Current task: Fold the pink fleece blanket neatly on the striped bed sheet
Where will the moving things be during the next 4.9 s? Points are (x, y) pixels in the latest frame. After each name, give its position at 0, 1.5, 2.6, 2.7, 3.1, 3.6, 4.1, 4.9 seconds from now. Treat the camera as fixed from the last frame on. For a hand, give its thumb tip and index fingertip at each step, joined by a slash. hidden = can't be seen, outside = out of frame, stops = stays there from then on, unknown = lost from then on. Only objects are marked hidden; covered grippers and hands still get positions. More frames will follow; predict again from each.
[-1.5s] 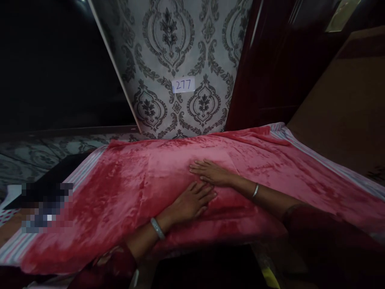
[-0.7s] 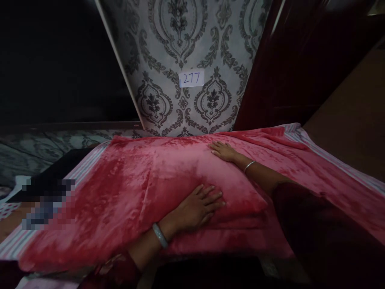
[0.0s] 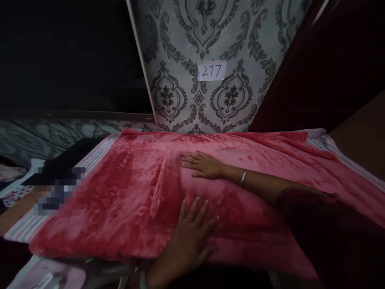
left hand: (211, 249)/(220, 219) (185, 232)/(186, 207) (212, 204)/(222, 188) (236, 183)/(241, 173) (248, 176)/(255, 167) (235, 145)/(233, 142) (253, 162)/(254, 165) (214, 152)/(216, 149)
right hand: (191, 177)/(181, 165) (169, 156)/(166, 153) (231, 219)/(220, 197) (233, 215)/(223, 194) (233, 210)/(230, 189) (234, 210)/(230, 187) (230, 204)/(218, 190) (210, 210)/(198, 194)

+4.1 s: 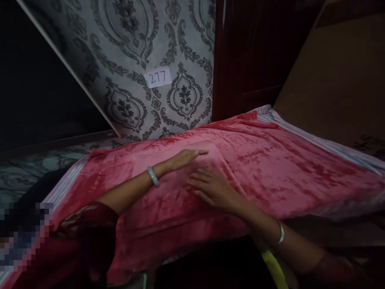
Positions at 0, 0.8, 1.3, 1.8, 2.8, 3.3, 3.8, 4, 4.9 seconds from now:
left hand: (201, 152)/(209, 153) (182, 151)/(186, 147) (174, 169)/(182, 162) (166, 179)/(173, 168) (156, 192)/(168, 181) (154, 175)/(159, 164) (153, 161)/(156, 153) (175, 176)/(184, 167) (175, 148)/(176, 148)
right hand: (193, 193)/(184, 184) (182, 204)/(169, 194) (176, 205)/(164, 199) (152, 229)/(137, 218) (136, 247)/(119, 233) (134, 246)/(120, 236) (134, 246)/(117, 235) (159, 231)/(143, 221) (174, 226)/(161, 214)

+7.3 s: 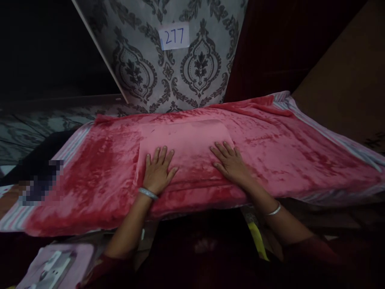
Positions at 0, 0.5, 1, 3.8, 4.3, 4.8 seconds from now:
small folded pink fleece blanket: (188, 153) (188, 153) (188, 153) (176, 105) (186, 153) (185, 152)
left hand: (177, 166)/(173, 151) (170, 169)/(165, 155) (144, 190)/(148, 171) (86, 72)/(79, 70) (128, 171)/(130, 166) (149, 139)/(146, 136)
right hand: (213, 161)/(210, 147) (218, 165)/(214, 150) (237, 178)/(230, 159) unknown

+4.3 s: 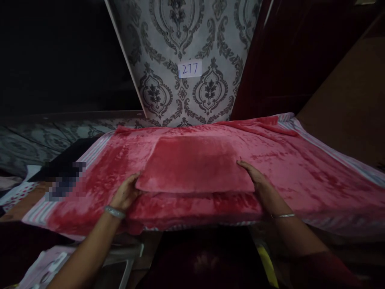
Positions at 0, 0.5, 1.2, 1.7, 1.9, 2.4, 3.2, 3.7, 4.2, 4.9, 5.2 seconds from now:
small folded pink fleece blanket: (196, 163) (194, 162) (189, 164) (193, 163) (193, 163) (194, 165) (191, 163) (189, 149) (198, 171) (204, 176) (198, 177)
left hand: (143, 175)/(145, 171) (163, 148)/(160, 145) (152, 158)/(147, 157) (152, 177)/(146, 174) (149, 172)/(142, 166) (151, 180)/(145, 175) (148, 193)/(152, 177) (134, 157)/(134, 149) unknown
right hand: (235, 162)/(231, 162) (225, 148)/(224, 145) (235, 155)/(233, 156) (241, 170)/(241, 166) (244, 163)/(245, 160) (245, 173)/(244, 169) (238, 183)/(235, 163) (253, 150)/(248, 138) (237, 128)/(236, 128) (234, 148)/(234, 148) (231, 145)/(233, 144)

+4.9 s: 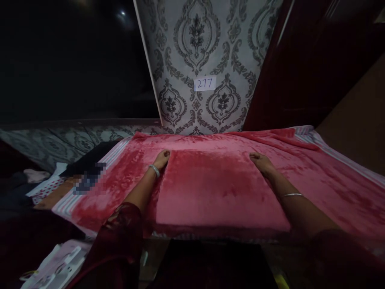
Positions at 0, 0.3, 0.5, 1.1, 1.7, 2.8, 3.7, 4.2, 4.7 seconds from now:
small folded pink fleece blanket: (215, 185) (209, 184) (208, 187) (205, 186) (205, 183) (205, 182) (208, 184) (212, 184) (211, 182)
left hand: (178, 156)/(172, 155) (177, 153)/(174, 151) (173, 152)/(171, 153) (176, 151)/(172, 154) (180, 151)/(173, 153) (170, 148)/(166, 153) (178, 151)/(172, 153) stops
right hand: (248, 158)/(247, 158) (244, 154)/(247, 154) (245, 152)/(246, 152) (252, 152)/(251, 153) (253, 150)/(251, 149) (251, 147)/(251, 147) (245, 150)/(243, 150) stops

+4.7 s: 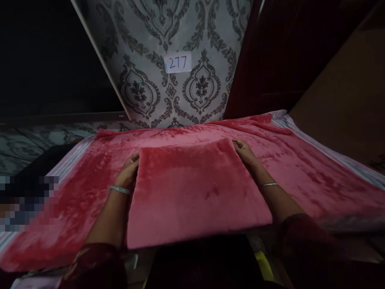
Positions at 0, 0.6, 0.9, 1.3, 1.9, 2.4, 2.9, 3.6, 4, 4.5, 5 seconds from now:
left hand: (150, 158)/(149, 157) (153, 172)/(151, 170) (144, 178)/(148, 181) (148, 184)/(147, 179) (150, 159)/(149, 155) (150, 165)/(147, 160) (140, 206)/(134, 194) (175, 153)/(173, 141) (189, 149)/(182, 148) (168, 148)/(163, 153) (159, 148)/(157, 153)
right hand: (227, 145)/(225, 144) (228, 157)/(228, 158) (240, 161)/(233, 166) (236, 171)/(233, 165) (229, 152)/(231, 145) (234, 158)/(233, 152) (254, 193)/(254, 175) (217, 148)/(214, 136) (201, 145)/(203, 147) (206, 143)/(207, 145) (212, 143)/(213, 148)

